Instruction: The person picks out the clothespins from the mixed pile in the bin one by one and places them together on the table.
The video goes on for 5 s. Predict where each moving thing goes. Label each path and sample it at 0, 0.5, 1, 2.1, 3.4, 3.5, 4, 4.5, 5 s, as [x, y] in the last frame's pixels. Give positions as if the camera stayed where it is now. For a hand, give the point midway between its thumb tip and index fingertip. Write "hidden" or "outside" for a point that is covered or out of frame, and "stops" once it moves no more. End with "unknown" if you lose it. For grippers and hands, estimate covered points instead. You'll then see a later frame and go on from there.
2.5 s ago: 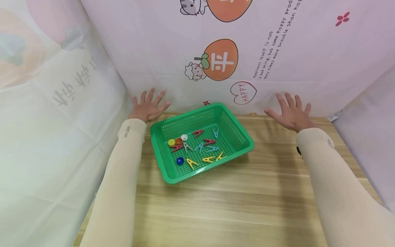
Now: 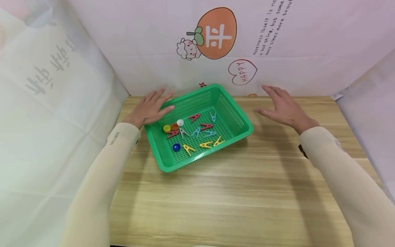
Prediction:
grey clothespin: [183, 132] [183, 132] [183, 132] [183, 132] [183, 132] [183, 132] [180, 134] [180, 133] [190, 123]
right hand: [263, 96] [247, 98] [235, 105] [206, 117] [189, 131] [189, 133] [187, 138] [188, 135] [198, 124]

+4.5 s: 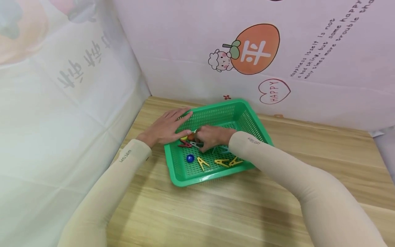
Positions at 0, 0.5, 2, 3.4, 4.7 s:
grey clothespin: [196, 144] [209, 136] [294, 123] [291, 141] [288, 141]
right hand: [204, 148] [217, 139] [298, 127] [294, 146] [295, 133]

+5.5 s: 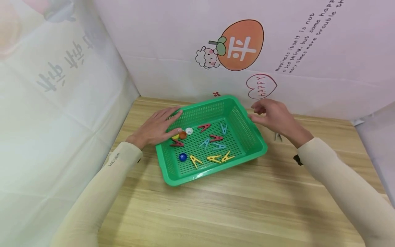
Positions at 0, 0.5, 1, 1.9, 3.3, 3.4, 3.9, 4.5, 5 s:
red clothespin: [204, 127] [204, 127] [204, 127] [204, 127] [207, 127] [204, 127] [196, 128] [197, 129] [199, 129]
right hand: [255, 113] [232, 114] [216, 120] [205, 130] [213, 134] [212, 133] [207, 132] stops

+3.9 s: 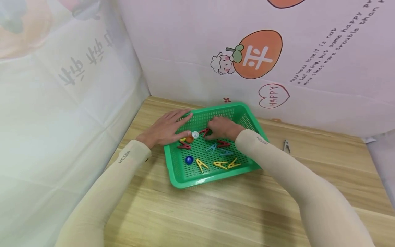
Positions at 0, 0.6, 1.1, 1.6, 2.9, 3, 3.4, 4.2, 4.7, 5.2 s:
red clothespin: [204, 132] [205, 133] [207, 133] [204, 135] [239, 129] [247, 129] [274, 129] [300, 144] [300, 148] [299, 148]
right hand: [215, 137] [214, 138] [212, 136] [208, 140] [248, 133] [256, 134] [283, 135] [304, 149] [304, 153] [304, 153]

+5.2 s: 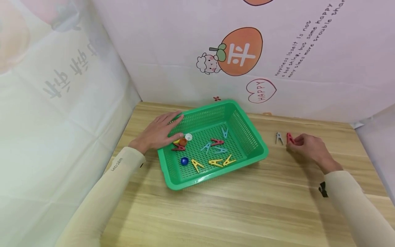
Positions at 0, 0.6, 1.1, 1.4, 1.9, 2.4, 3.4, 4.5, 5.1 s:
right hand: [296, 143] [298, 134] [286, 127] [280, 123] [263, 117] [237, 120] [210, 143] [207, 146] [204, 152]

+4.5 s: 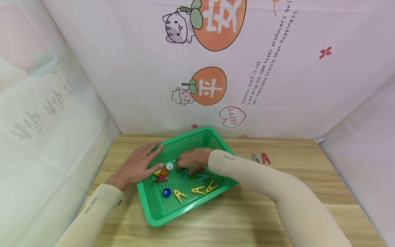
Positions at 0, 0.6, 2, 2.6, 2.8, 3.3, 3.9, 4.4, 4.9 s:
light blue clothespin: [184, 172] [180, 176] [182, 178] [185, 170] [187, 165] [202, 154] [228, 144] [253, 144] [270, 147]
right hand: [189, 174] [186, 180] [191, 181] [194, 172] [197, 167] [210, 156] [236, 148] [260, 148] [275, 153]

